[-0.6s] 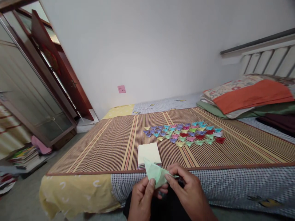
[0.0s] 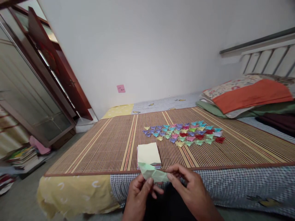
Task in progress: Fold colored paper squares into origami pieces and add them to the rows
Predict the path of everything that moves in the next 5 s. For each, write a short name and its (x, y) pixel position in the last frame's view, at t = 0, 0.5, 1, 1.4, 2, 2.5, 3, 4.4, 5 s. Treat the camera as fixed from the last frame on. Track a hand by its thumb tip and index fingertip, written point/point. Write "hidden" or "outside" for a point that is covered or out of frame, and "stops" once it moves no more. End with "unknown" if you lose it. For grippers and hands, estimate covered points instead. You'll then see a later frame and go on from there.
light green origami paper: (153, 174) (161, 187) (155, 178) (154, 183) (157, 181) (161, 191) (162, 191) (146, 171) (146, 172)
left hand: (155, 176)/(160, 178) (158, 182)/(164, 186) unknown
right hand: (167, 173)/(165, 176) (154, 177)/(155, 183) (160, 173)/(158, 178) (164, 174)/(158, 176) (161, 169)/(161, 176) (156, 173)/(156, 179) (157, 168)/(160, 176) (155, 175)/(156, 175) (154, 173)/(152, 174)

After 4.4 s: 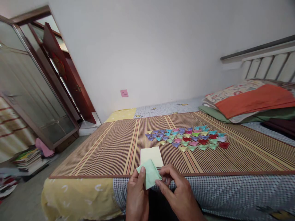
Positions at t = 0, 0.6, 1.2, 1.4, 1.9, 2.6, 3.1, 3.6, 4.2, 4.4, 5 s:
light green origami paper: (150, 174) (149, 174) (150, 176) (153, 178) (153, 175) (155, 186) (157, 188) (153, 186) (153, 187) (154, 188) (158, 193)
left hand: (149, 167)/(148, 165) (149, 168)/(147, 166) (153, 171)/(153, 167) (155, 172)/(155, 168) (155, 175)/(151, 171) (155, 184)/(158, 182) (147, 180)/(154, 179) (139, 171)/(151, 177) (152, 180)/(150, 186) (153, 181)/(150, 188) (159, 185)/(152, 188)
right hand: (159, 178)/(159, 178) (158, 176)/(155, 176) (160, 173)/(163, 179) (157, 174)/(160, 175) (158, 172)/(162, 181) (157, 172)/(158, 179) (155, 166)/(155, 170) (158, 183)/(156, 183) (157, 177)/(162, 187) stops

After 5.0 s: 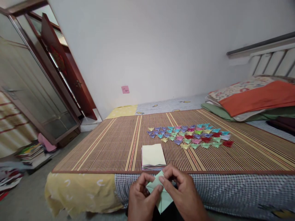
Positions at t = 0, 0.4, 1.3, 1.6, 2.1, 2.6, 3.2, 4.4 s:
light green origami paper: (161, 191) (162, 193) (161, 192) (161, 191) (163, 190) (156, 183) (159, 188) (158, 194)
left hand: (163, 183)/(155, 186) (164, 184)/(156, 180) (163, 184)/(156, 178) (166, 187)/(158, 192) (154, 179)/(158, 187) (158, 180)/(158, 180) (157, 181)/(159, 182) (162, 186)/(158, 193)
right hand: (161, 176)/(166, 185) (162, 177)/(167, 186) (160, 175)/(163, 174) (158, 175)/(159, 175) (159, 171)/(163, 180) (156, 180)/(162, 185) (163, 173)/(170, 190) (159, 178)/(156, 180)

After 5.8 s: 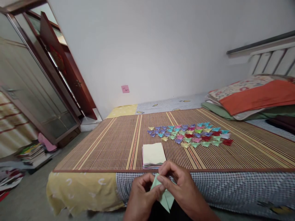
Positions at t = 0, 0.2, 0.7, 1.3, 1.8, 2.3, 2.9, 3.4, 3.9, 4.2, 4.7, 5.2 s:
light green origami paper: (163, 193) (160, 186) (159, 186) (163, 190) (168, 196) (152, 171) (156, 172) (156, 173) (157, 175) (157, 174) (153, 175) (153, 174)
left hand: (166, 186)/(159, 191) (160, 179)/(157, 185) (158, 179)/(156, 185) (160, 184)/(161, 199) (166, 185)/(162, 188) (150, 168)/(150, 164) (158, 176)/(157, 174) (158, 177)/(154, 173) (155, 178)/(155, 180) (153, 180)/(157, 184) (152, 176)/(153, 184) (151, 175)/(150, 179)
right hand: (159, 175)/(163, 177) (157, 178)/(162, 180) (164, 173)/(166, 178) (158, 166)/(163, 178) (155, 175)/(158, 179) (156, 176)/(157, 175) (160, 174)/(162, 179) (160, 176)/(161, 181) (161, 179)/(162, 181) (159, 177)/(161, 182) (159, 175)/(163, 183) (161, 175)/(166, 184)

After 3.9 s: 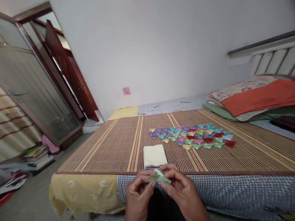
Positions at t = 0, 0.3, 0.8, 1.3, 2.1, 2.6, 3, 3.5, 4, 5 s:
light green origami paper: (158, 177) (157, 177) (153, 177) (154, 176) (154, 178) (153, 183) (153, 182) (154, 183) (156, 186) (161, 188)
left hand: (156, 180)/(156, 182) (154, 182)/(158, 186) (153, 178)/(154, 187) (152, 177)/(151, 182) (156, 178)/(153, 184) (155, 179)/(151, 188) (153, 178)/(148, 187) (155, 180)/(150, 188) (156, 182)/(152, 192) (159, 185)/(153, 179)
right hand: (162, 181)/(163, 183) (160, 179)/(162, 184) (160, 177)/(164, 185) (162, 177)/(167, 187) (161, 176)/(168, 188) (161, 182)/(168, 192) (162, 185)/(166, 193) (161, 186)/(165, 188) (163, 189)/(169, 200) (162, 177)/(166, 187)

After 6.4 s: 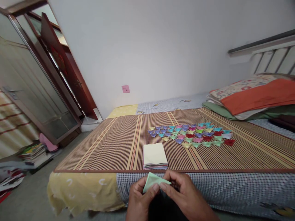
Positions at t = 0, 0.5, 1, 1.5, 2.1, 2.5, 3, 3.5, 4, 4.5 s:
light green origami paper: (154, 182) (155, 181) (155, 181) (160, 184) (165, 186) (156, 180) (149, 176) (150, 154) (153, 134) (155, 133)
left hand: (160, 184)/(160, 183) (158, 182)/(159, 190) (158, 180)/(160, 190) (165, 187)/(165, 196) (166, 186)/(167, 197) (160, 180)/(158, 189) (152, 174)/(151, 183) (149, 151)/(148, 160) (154, 134)/(154, 137) (151, 132)/(153, 133)
right hand: (160, 181)/(166, 189) (162, 181)/(165, 190) (161, 183)/(161, 184) (160, 170)/(165, 182) (161, 172)/(166, 183) (160, 180)/(167, 188) (166, 168)/(165, 173) (151, 146)/(154, 152) (154, 128)/(156, 134) (156, 126)/(157, 132)

